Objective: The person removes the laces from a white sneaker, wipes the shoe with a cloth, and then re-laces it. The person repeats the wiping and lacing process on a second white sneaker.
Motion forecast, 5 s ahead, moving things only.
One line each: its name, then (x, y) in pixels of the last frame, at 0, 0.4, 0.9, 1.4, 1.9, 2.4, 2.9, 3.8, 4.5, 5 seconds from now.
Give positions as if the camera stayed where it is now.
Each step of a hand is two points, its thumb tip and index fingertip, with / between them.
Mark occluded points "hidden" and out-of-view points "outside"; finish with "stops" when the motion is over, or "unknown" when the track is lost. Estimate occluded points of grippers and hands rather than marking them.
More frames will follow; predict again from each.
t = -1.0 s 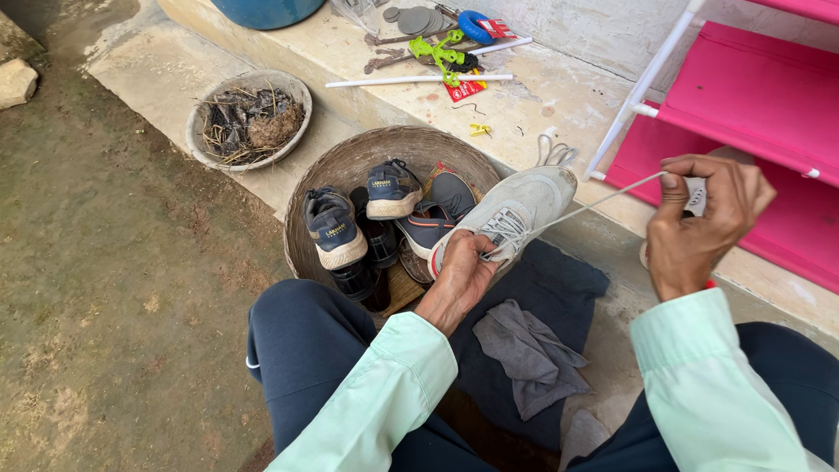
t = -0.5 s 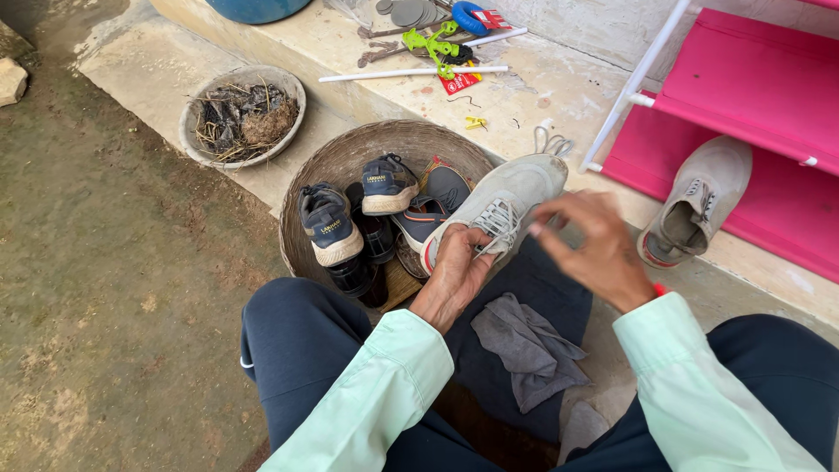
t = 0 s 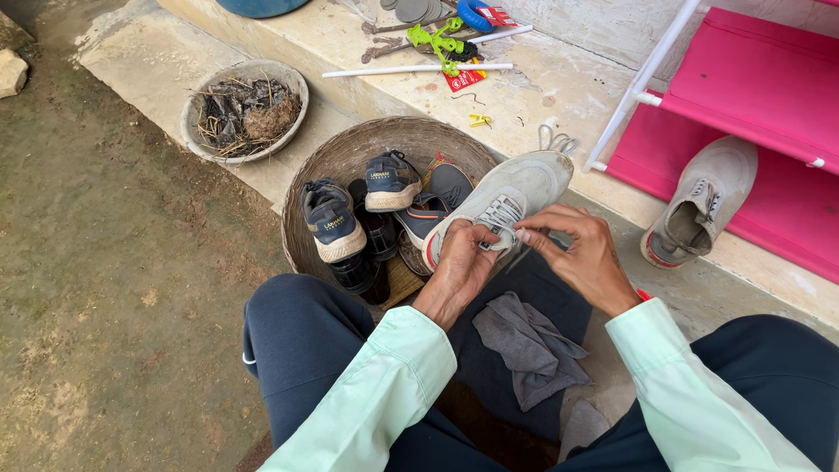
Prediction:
white sneaker with red heel trim: (503, 206) (506, 203) (511, 199) (518, 203) (527, 207) (521, 214) (519, 207) (510, 199) (493, 194) (489, 194)
white shoelace: (503, 220) (508, 219) (511, 217) (513, 220) (516, 225) (516, 231) (521, 223) (507, 216) (496, 209) (495, 210)
left hand: (494, 237)/(486, 219) (497, 234)/(493, 215) (506, 226)/(515, 216) (518, 240)/(521, 212) (514, 236)/(522, 217) (523, 241)/(531, 217) (514, 234)/(518, 210) (510, 227)/(510, 203) (502, 223)/(498, 204) (497, 221)/(492, 199)
right hand: (519, 237)/(517, 227) (531, 224)/(529, 218) (530, 225)/(527, 211) (528, 232)/(531, 184) (531, 250)/(519, 194) (533, 257)/(522, 183) (536, 240)/(560, 155) (525, 243)/(521, 195) (520, 238)/(524, 228) (522, 242)/(528, 237)

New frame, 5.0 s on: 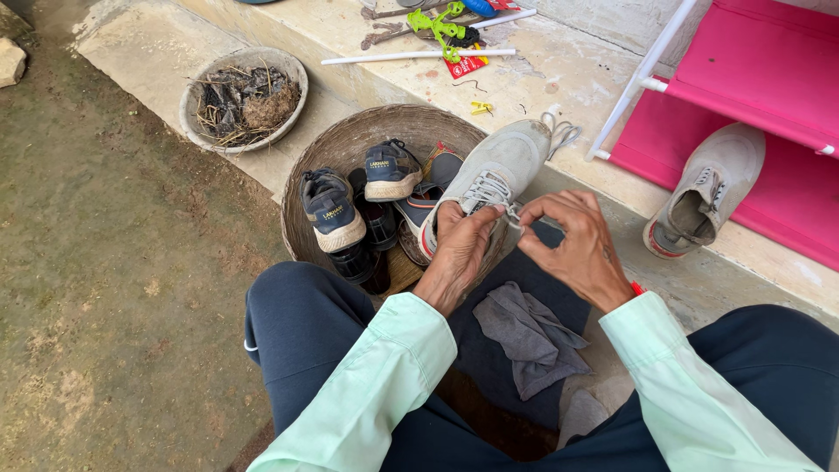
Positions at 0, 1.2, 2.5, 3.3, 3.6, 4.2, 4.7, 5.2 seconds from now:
white sneaker with red heel trim: (490, 182) (516, 193) (507, 208) (512, 193) (501, 189) (507, 191) stops
white shoelace: (497, 198) (517, 209) (515, 218) (511, 209) stops
left hand: (499, 210)/(494, 187) (519, 227)/(520, 198) (514, 235)/(508, 205) (502, 231)/(500, 204) (488, 224)/(492, 195) (497, 230)/(503, 198) (503, 227)/(506, 200) (509, 226)/(506, 199)
right hand: (524, 230)/(530, 225) (531, 211)/(526, 205) (569, 171)/(555, 176) (524, 237)/(520, 214) (533, 259)/(546, 251) (518, 244)/(520, 229) (530, 228)/(528, 216) (524, 241)/(525, 228)

